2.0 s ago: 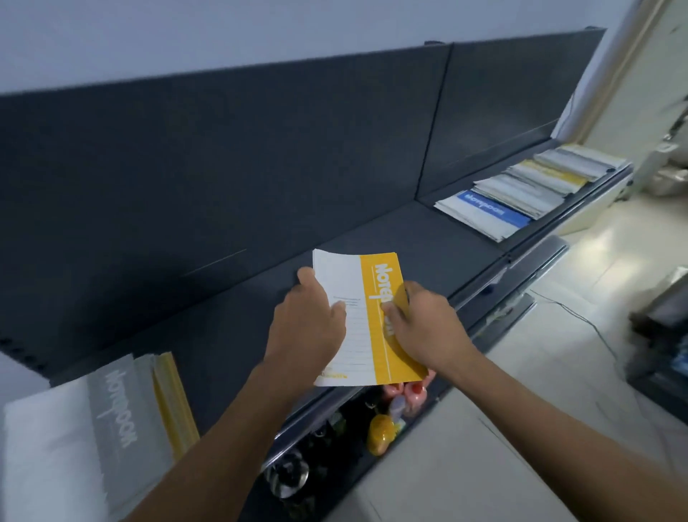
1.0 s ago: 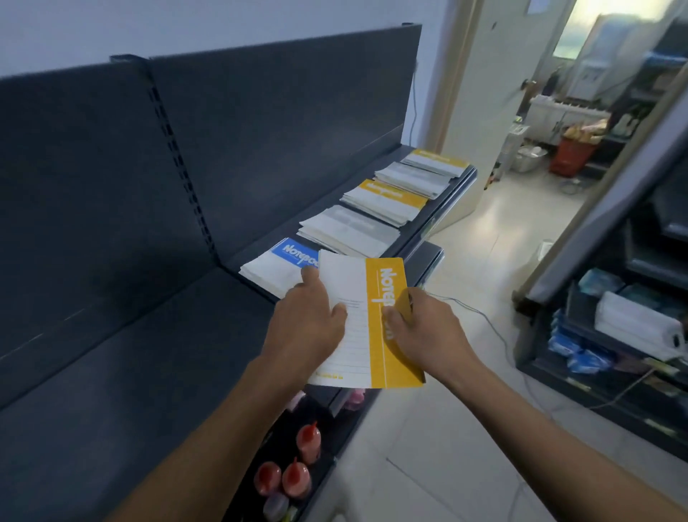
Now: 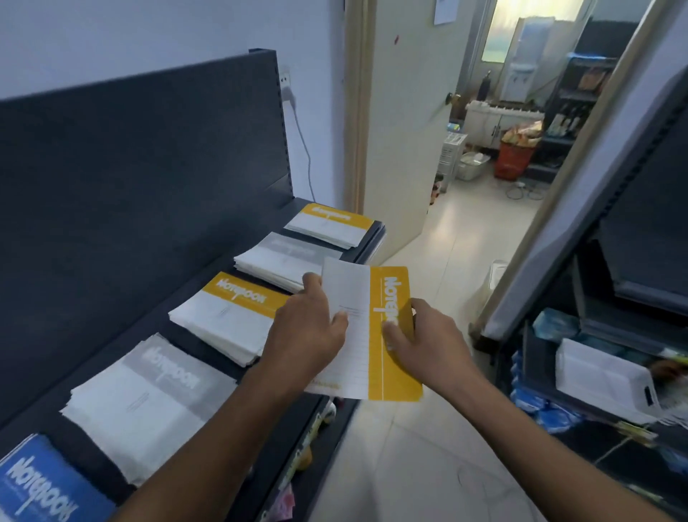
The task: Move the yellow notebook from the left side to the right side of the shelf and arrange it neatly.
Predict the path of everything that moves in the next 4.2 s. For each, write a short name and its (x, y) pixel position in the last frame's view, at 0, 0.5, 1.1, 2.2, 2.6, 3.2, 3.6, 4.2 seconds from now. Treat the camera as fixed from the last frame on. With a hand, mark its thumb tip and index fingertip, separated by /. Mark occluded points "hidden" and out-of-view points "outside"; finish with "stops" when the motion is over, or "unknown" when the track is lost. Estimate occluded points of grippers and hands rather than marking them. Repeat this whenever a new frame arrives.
yellow and white notebooks: (363, 332) (399, 265) (380, 209) (331, 234) (332, 232) (319, 226) (319, 226) hidden
left hand: (345, 306)/(322, 280) (387, 234)/(368, 217) (362, 185)/(348, 177) (321, 219)/(306, 217) (319, 214)/(303, 214) (283, 246)/(266, 252) (203, 397)/(176, 417) outside
right hand: (389, 318)/(400, 318) (422, 246)/(427, 247) (392, 185)/(392, 183) (338, 205)/(338, 204) (334, 200)/(331, 197) (295, 227)/(280, 227) (233, 340)/(212, 346) outside

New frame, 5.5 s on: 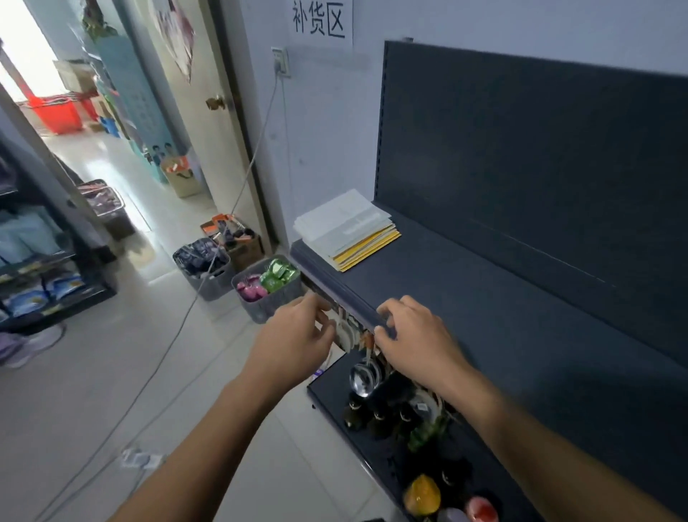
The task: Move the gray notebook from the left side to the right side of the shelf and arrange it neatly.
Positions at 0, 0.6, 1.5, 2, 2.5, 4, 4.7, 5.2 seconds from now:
gray and white notebooks: (342, 221) (342, 221) (340, 222) (332, 222) (325, 220) (336, 207) (398, 267) (527, 442)
left hand: (333, 315)/(333, 305) (325, 219)/(327, 215) (335, 201)/(330, 199) (327, 209)/(326, 203) (327, 206)/(321, 203) (338, 185)/(338, 181) (408, 241)/(406, 226) (548, 400)/(547, 371)
right hand: (377, 320)/(377, 309) (356, 235)/(358, 232) (359, 228)/(367, 242) (350, 220)/(362, 229) (347, 224)/(349, 231) (353, 210)/(367, 214) (427, 279)/(438, 292) (585, 496)/outside

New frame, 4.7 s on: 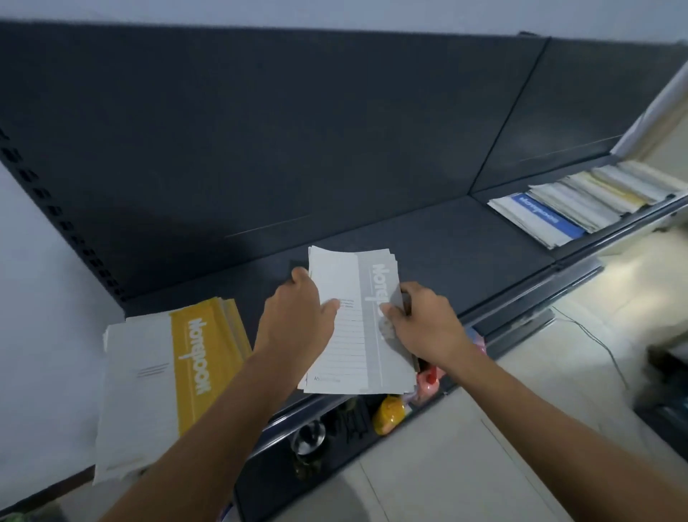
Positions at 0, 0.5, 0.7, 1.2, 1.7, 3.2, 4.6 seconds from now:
gray and white notebooks: (355, 322) (543, 306) (587, 297) (637, 260) (673, 235) (606, 195) (607, 191)
left hand: (335, 293)/(310, 283) (524, 279)/(503, 267) (568, 269)/(547, 258) (623, 233)/(602, 222) (659, 213)/(639, 205) (584, 188)/(571, 187) (576, 216)/(566, 218)
right hand: (385, 301)/(394, 299) (557, 297)/(560, 299) (598, 290)/(602, 295) (662, 257)/(661, 263) outside (597, 188)/(589, 188) (584, 203)/(568, 203)

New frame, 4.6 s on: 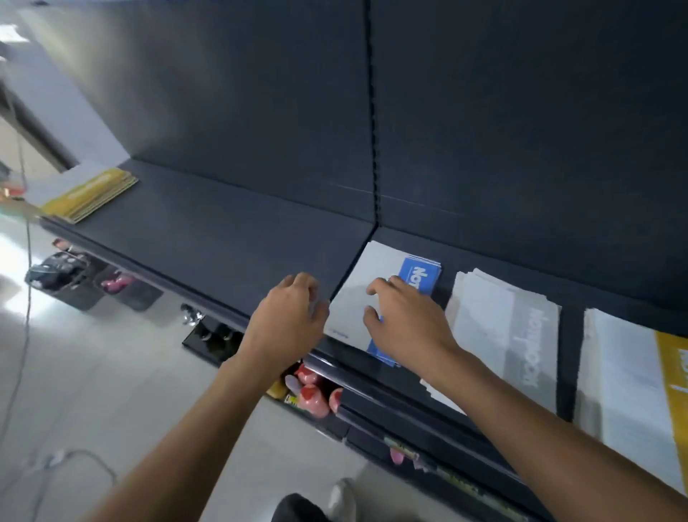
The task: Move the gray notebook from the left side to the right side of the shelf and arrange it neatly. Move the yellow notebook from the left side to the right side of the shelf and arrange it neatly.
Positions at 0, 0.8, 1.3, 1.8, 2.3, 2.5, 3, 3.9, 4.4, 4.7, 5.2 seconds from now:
yellow and white notebooks: (80, 189) (80, 189) (80, 189) (80, 189) (80, 189) (80, 189) (79, 191) (72, 197) (73, 190) (80, 191) (101, 202)
left hand: (325, 296)/(318, 289) (45, 277)/(52, 274) (8, 239)/(15, 238) (14, 179)/(21, 179) (40, 156)/(47, 157) (47, 156)/(55, 156) (60, 174)/(63, 168) (59, 178)/(57, 175) (57, 166)/(62, 168) (64, 165)/(75, 163) (89, 172)/(94, 166)
right hand: (371, 298)/(371, 287) (77, 267)/(83, 259) (37, 226)/(46, 221) (56, 186)/(64, 184) (74, 173)/(84, 172) (73, 176)/(84, 175) (78, 184)/(92, 188) (69, 190)/(78, 195) (70, 178)/(79, 183) (75, 181)/(82, 186) (94, 196)/(106, 209)

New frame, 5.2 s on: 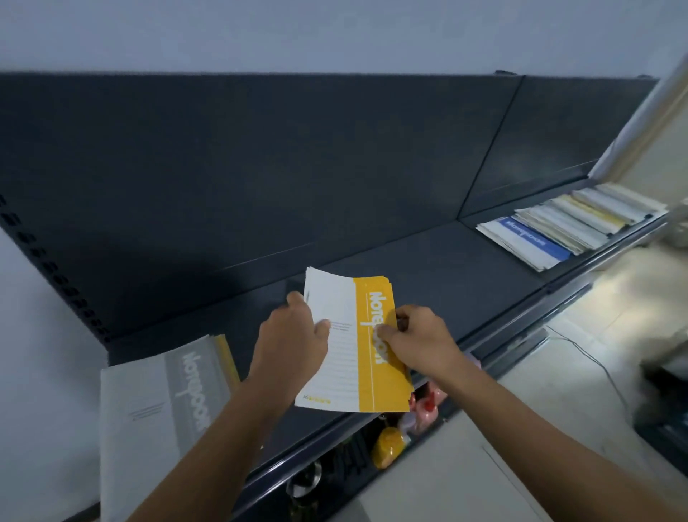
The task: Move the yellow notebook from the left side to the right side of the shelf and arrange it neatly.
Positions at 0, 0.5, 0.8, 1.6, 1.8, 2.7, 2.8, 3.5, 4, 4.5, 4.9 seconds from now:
yellow and white notebooks: (350, 342) (511, 317) (564, 303) (630, 255) (645, 252) (683, 229) (673, 222) (605, 206) stops
left hand: (324, 314)/(305, 309) (499, 290)/(478, 281) (555, 276)/(535, 266) (622, 232)/(607, 224) (639, 230)/(621, 222) (669, 209)/(659, 205) (659, 203)/(649, 201) (589, 198)/(580, 199) (586, 203)/(579, 207) (598, 199)/(587, 201) (600, 203)/(589, 205)
right hand: (382, 323)/(390, 329) (539, 306)/(542, 311) (590, 295)/(593, 305) (661, 250)/(661, 258) (676, 248)/(676, 256) outside outside (606, 197)/(605, 198) (595, 203)/(592, 201) (601, 199)/(591, 194) (601, 202)/(589, 198)

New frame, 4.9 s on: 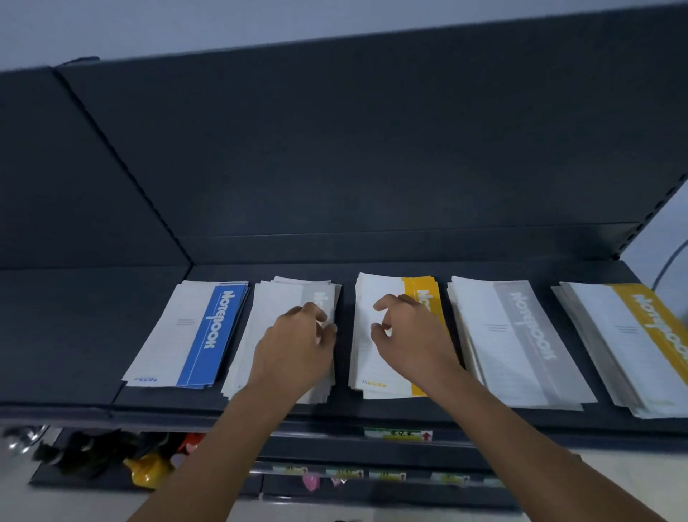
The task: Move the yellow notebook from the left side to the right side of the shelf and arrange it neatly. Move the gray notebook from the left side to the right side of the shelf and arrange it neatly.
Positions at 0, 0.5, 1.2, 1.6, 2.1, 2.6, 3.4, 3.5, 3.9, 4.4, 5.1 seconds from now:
left hand: (331, 317)/(324, 314) (147, 344)/(148, 343) outside outside outside outside outside outside outside outside outside
right hand: (376, 317)/(373, 300) (215, 326)/(216, 318) outside outside outside outside outside outside outside outside outside

